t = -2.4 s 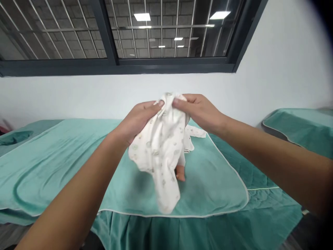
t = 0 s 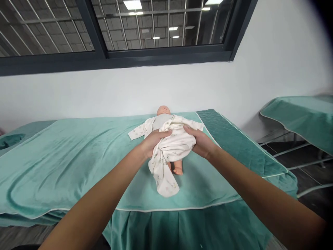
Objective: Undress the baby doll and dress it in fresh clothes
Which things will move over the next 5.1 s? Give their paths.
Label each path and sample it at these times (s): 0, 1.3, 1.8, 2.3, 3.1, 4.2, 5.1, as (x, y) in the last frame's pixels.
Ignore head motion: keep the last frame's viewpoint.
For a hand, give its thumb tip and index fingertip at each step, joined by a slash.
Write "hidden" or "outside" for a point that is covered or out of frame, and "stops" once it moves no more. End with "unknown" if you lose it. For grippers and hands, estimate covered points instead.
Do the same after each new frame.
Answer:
white printed baby pants: (172, 149) (169, 163) (169, 151) (164, 149) (163, 151) (164, 154) (167, 149)
baby doll: (166, 125) (166, 125) (168, 130) stops
left hand: (174, 133)/(177, 132) (177, 153)/(177, 150) (172, 136)/(171, 136) (156, 131)/(162, 138) (155, 135)/(151, 136) (157, 137)/(158, 137) (158, 137)/(162, 136)
right hand: (184, 127)/(175, 125) (186, 148)/(185, 144) (182, 136)/(181, 135) (164, 136)/(164, 138) (162, 137)/(157, 136) (162, 145)/(157, 144) (162, 138)/(158, 137)

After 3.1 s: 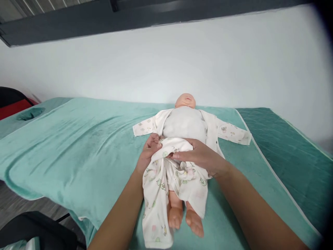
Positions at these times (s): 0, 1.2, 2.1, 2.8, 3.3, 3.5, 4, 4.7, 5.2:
white printed baby pants: (172, 179) (174, 183) (178, 173) (180, 176) (182, 190) (181, 195) (185, 209) (182, 204) (178, 193)
left hand: (163, 144)/(158, 141) (166, 146)/(168, 144) (168, 150)/(175, 145) (174, 160)/(178, 147) (168, 189)/(173, 175) (169, 219)/(174, 196) outside/(169, 229) (165, 236)/(171, 217) (163, 198)/(161, 191)
right hand: (174, 156)/(166, 147) (171, 170)/(164, 160) (174, 156)/(167, 147) (173, 153)/(167, 144) (170, 178)/(174, 168) (175, 179)/(178, 176) (185, 199)/(189, 191) (178, 197)/(183, 195) (178, 210)/(179, 190)

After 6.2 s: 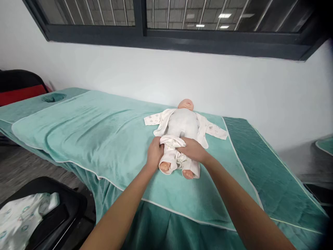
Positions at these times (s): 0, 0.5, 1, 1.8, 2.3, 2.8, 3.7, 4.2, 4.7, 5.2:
left hand: (161, 144)/(164, 141) (162, 168)/(162, 165) (164, 165)/(165, 165) (161, 157)/(163, 158) (162, 129)/(158, 125) (150, 122)/(148, 123) (164, 130)/(165, 132) (168, 142)/(166, 143) (166, 136)/(164, 133) (165, 133)/(166, 134)
right hand: (177, 147)/(176, 146) (176, 159)/(178, 157) (177, 152)/(177, 152) (180, 145)/(179, 146) (204, 131)/(206, 132) (198, 134)/(202, 136) (205, 140)/(205, 138) (188, 145)/(191, 147) (184, 132)/(186, 136) (194, 136)/(194, 137)

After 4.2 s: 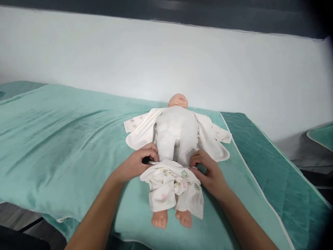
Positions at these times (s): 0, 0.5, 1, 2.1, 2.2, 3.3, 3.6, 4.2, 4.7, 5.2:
white printed baby pants: (173, 186) (174, 178) (175, 175) (180, 177) (179, 177) (177, 174) (177, 174) (176, 174) (177, 169) (175, 166)
left hand: (159, 165)/(156, 166) (156, 154)/(153, 151) (155, 147)/(155, 148) (159, 169)/(160, 158) (159, 171)/(160, 159) (157, 148)/(153, 150) (160, 161)/(159, 156) (159, 151)/(154, 152) (160, 137)/(156, 138) (161, 142)/(161, 137)
right hand: (189, 167)/(193, 169) (183, 153)/(186, 156) (195, 151)/(196, 150) (201, 153)/(199, 148) (200, 157)/(198, 148) (198, 148)/(203, 147) (197, 151)/(198, 146) (196, 157)/(195, 146) (196, 153)/(195, 148) (194, 150)/(193, 142)

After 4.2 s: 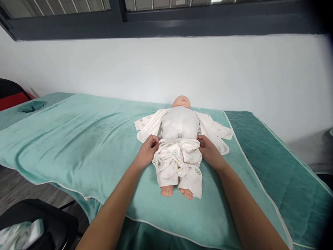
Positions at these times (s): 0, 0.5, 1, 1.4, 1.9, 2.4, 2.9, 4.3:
white printed baby pants: (178, 165) (179, 160) stops
left hand: (162, 143)/(159, 145) (163, 132)/(160, 133) (165, 137)/(164, 133) (169, 134)/(170, 132) (163, 134)/(163, 132) (167, 129)/(164, 130) (161, 123)/(158, 125) (164, 134)/(170, 126)
right hand: (195, 150)/(194, 140) (194, 146)/(194, 141) (194, 144)/(193, 137) (189, 144)/(189, 136) (197, 140)/(198, 138) (193, 134)/(194, 136) (197, 126)/(198, 130) (194, 132)/(196, 127)

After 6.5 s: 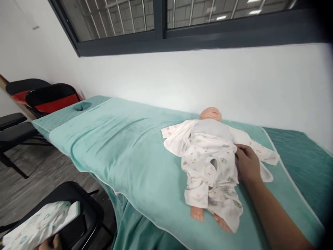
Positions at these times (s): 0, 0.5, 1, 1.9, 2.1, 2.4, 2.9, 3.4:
white printed baby pants: (211, 175) (208, 171) (208, 173) (209, 165) (208, 166) (208, 167) (209, 169) (208, 171)
baby doll: (210, 140) (210, 140) (210, 140) (210, 133) stops
right hand: (234, 148)/(234, 146) (237, 146)/(235, 147) (229, 138)/(229, 140) (223, 129)/(233, 137) (229, 137)/(230, 143) (230, 135)/(231, 139) (228, 135)/(228, 139) (229, 140)/(228, 140)

